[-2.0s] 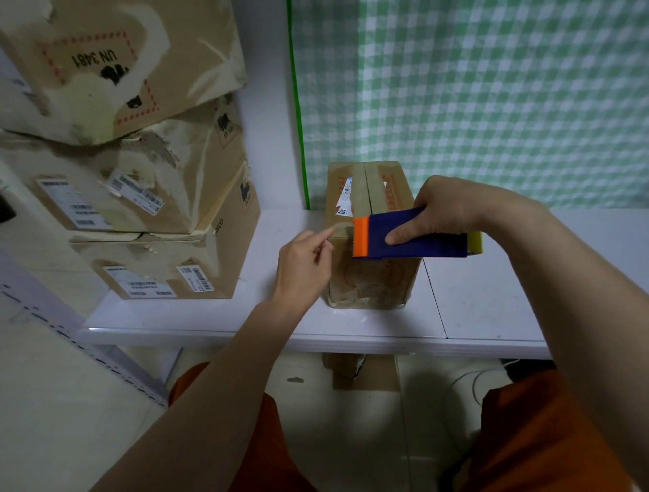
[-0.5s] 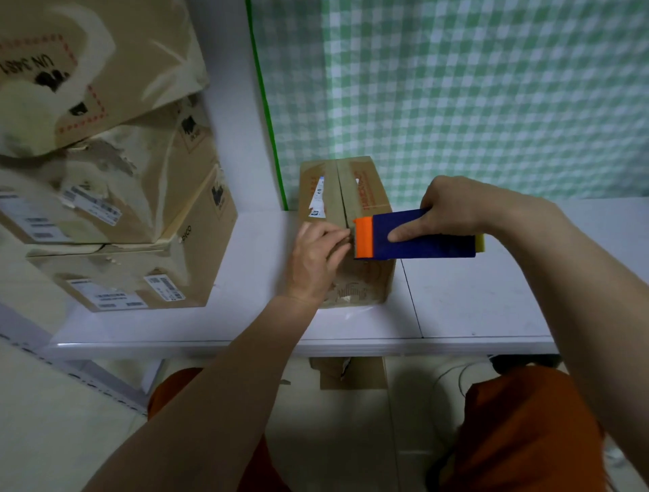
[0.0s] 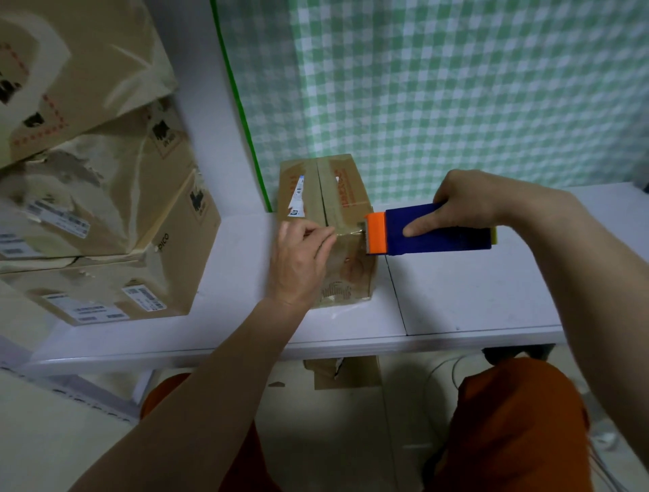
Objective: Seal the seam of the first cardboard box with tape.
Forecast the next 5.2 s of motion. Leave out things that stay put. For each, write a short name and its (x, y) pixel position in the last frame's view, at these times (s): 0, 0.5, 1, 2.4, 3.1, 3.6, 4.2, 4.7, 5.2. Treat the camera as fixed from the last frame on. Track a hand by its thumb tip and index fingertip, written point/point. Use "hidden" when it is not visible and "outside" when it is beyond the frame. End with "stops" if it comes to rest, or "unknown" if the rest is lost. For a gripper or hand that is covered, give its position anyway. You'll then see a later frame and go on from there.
brown cardboard box with torn white label: (324, 227) (324, 227) (324, 227) (324, 227) (324, 227) (325, 224) (583, 145) outside outside
blue and orange tape dispenser: (430, 229) (434, 232) (465, 230) (438, 283) stops
left hand: (331, 236)/(329, 227) (357, 238)/(353, 225) (370, 236)/(361, 222) (362, 236)/(355, 227) (361, 246)/(346, 209) (286, 219)/(284, 216) (556, 135)/(493, 114) (597, 241)/(565, 217) (560, 233)/(573, 193)
right hand: (400, 230)/(432, 230) (417, 234)/(443, 237) (443, 240)/(476, 234) (373, 251)/(376, 224) (371, 209)/(373, 198) (364, 214)/(367, 215) (643, 135)/(637, 145) outside (609, 250)/(629, 202)

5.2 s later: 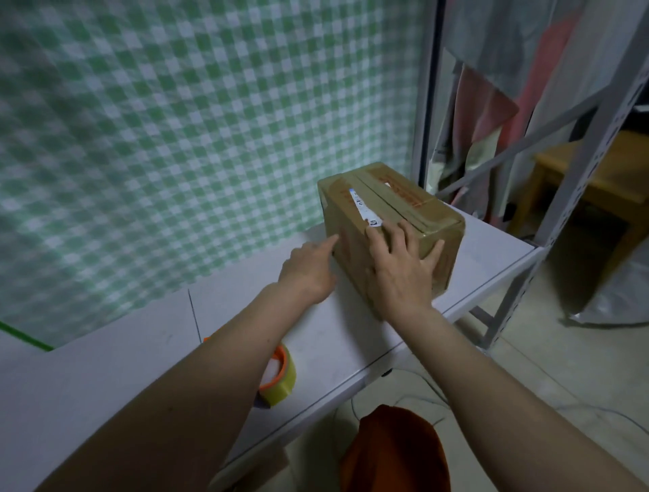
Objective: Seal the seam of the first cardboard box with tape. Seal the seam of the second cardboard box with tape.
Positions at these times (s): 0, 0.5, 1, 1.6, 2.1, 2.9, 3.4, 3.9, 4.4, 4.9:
brown cardboard box with torn white label: (388, 231) (417, 184) (350, 209) stops
blue and orange tape dispenser: (272, 371) (272, 371) (272, 371) (272, 371) (272, 371) (272, 371) (272, 371) (272, 371) (272, 371) (252, 356)
worn flat brown cardboard box: hidden hidden hidden hidden hidden hidden outside outside (83, 444) (78, 463)
left hand: (337, 275)/(335, 232) (348, 244)/(339, 209) (295, 266)/(283, 238) outside unknown
right hand: (380, 275)/(373, 230) (415, 203)/(409, 169) (352, 250)/(345, 204) outside unknown

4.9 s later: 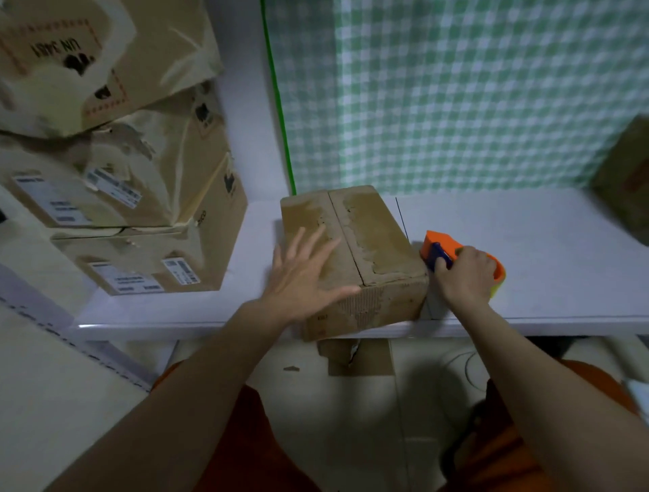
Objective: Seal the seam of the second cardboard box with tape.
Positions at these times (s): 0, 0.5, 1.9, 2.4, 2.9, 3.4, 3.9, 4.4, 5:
blue and orange tape dispenser: (461, 262) (458, 210) (375, 224) (362, 219) (369, 202) (362, 209) (364, 214) (365, 215) (414, 216)
worn flat brown cardboard box: (353, 261) (350, 254) (364, 254) (364, 254) (364, 254) (364, 254) (364, 254) (364, 254) (370, 254)
left hand: (362, 285)/(343, 229) (400, 280)/(366, 238) (303, 206)/(324, 211) (305, 209)/(310, 209) (276, 207)/(273, 211) (282, 220)/(283, 225) (288, 229)/(282, 241) (320, 235)/(309, 208) (338, 263)/(310, 212)
right hand: (445, 258)/(458, 265) (460, 225)/(469, 229) (396, 217)/(390, 224) (343, 198)/(363, 216) (345, 179)/(364, 198) (329, 189)/(358, 202) (332, 193)/(358, 208) (334, 192)/(362, 207) (390, 198)/(409, 209)

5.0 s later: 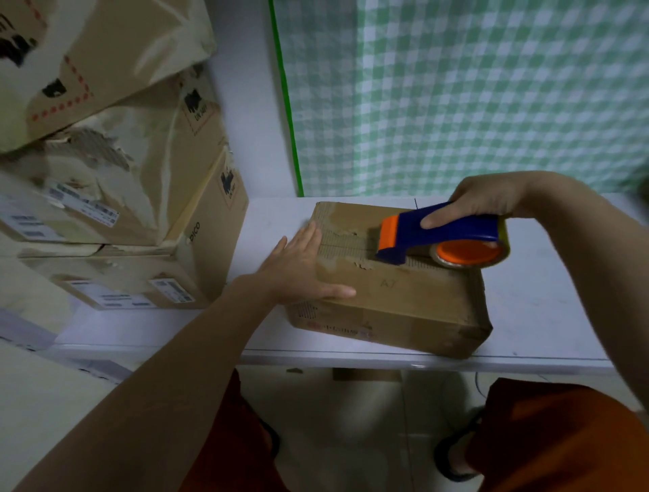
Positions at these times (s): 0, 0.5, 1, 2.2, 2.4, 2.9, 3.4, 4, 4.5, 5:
blue and orange tape dispenser: (443, 236) (443, 240) (514, 245) (558, 265) (528, 273) (538, 290) (559, 303) (540, 301) (536, 254) (507, 261)
worn flat brown cardboard box: (389, 279) (388, 276) (390, 273) (392, 265) (390, 256) (385, 254) (385, 254) (381, 251) (418, 254) (418, 257)
left hand: (354, 296)/(320, 226) (401, 326)/(376, 232) (404, 324)/(378, 232) (487, 320)/(433, 236) (447, 317)/(440, 240) (444, 288)/(448, 240) (462, 252)/(444, 224) (462, 266)/(449, 223) (407, 297)/(448, 262) (425, 301)/(438, 265)
right hand: (422, 225)/(441, 233) (413, 226)/(440, 236) (493, 241)/(507, 242) (545, 258)/(548, 264) (521, 262)/(522, 277) (534, 282)/(534, 297) (544, 303)/(549, 307) (512, 291)/(547, 296) (549, 260)/(523, 265) (522, 266)/(499, 267)

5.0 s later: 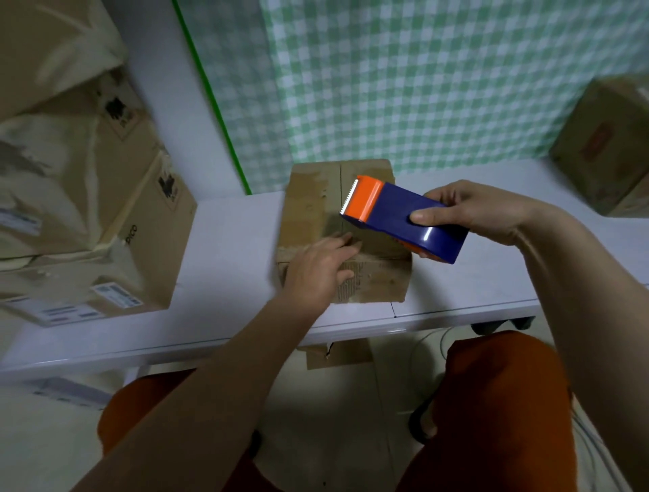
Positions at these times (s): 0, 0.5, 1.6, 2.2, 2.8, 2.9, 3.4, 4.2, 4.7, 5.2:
blue and orange tape dispenser: (405, 218) (382, 231) (342, 250) (343, 250) (365, 246) (364, 245) (363, 245) (362, 245) (423, 244) (427, 247)
left hand: (354, 269)/(362, 235) (309, 216)/(326, 212) (292, 238)/(299, 242) (270, 244)/(276, 252) (268, 251)/(273, 267) (266, 253)/(273, 275) (261, 268)/(249, 265) (303, 260)/(304, 249) (304, 262)/(304, 253) (343, 264)/(342, 250)
right hand: (411, 220)/(403, 227) (395, 236)/(385, 240) (356, 249)/(345, 256) (338, 244)/(347, 254) (339, 239)/(361, 246) (331, 243)/(359, 247) (331, 246)/(357, 247) (325, 246)/(356, 246) (397, 244)/(424, 249) (398, 243)/(427, 249)

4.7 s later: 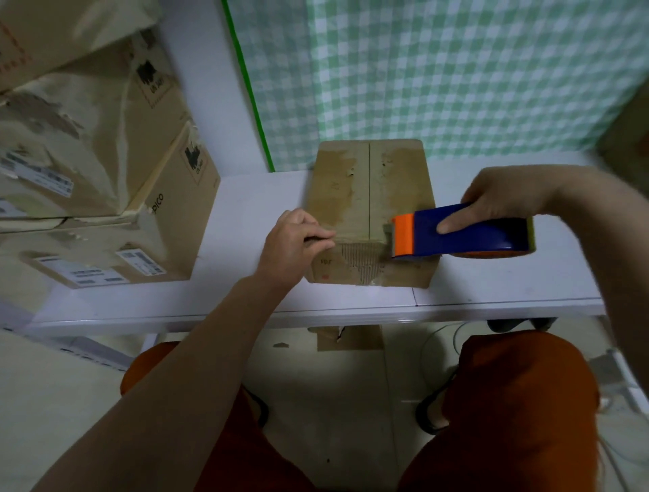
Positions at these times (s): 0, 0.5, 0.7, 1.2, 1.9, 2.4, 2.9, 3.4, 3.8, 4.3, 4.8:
blue and orange tape dispenser: (462, 231) (465, 235) (469, 237) (518, 239) (574, 250) (535, 257) (511, 246) (481, 193) (420, 175) (401, 175) (417, 168)
worn flat brown cardboard box: (370, 212) (370, 212) (370, 212) (370, 212) (370, 212) (370, 212) (370, 208) (356, 206) (349, 213) (352, 222) (343, 218)
left hand: (330, 243)/(331, 233) (371, 247)/(370, 233) (371, 248)/(369, 232) (413, 250)/(415, 232) (425, 248)/(418, 231) (456, 239)/(433, 203) (446, 236)/(429, 201) (385, 269)/(390, 224) (368, 263)/(362, 227) (301, 246)/(297, 223) (430, 255)/(430, 209)
right hand: (436, 228)/(461, 236) (435, 228)/(464, 237) (446, 233)/(468, 241) (496, 234)/(512, 243) (541, 242)/(576, 258) (502, 250)/(537, 249) (501, 235)/(516, 233) (480, 182)/(502, 203) (418, 171)/(442, 182) (398, 172)/(421, 179) (417, 169)/(440, 179)

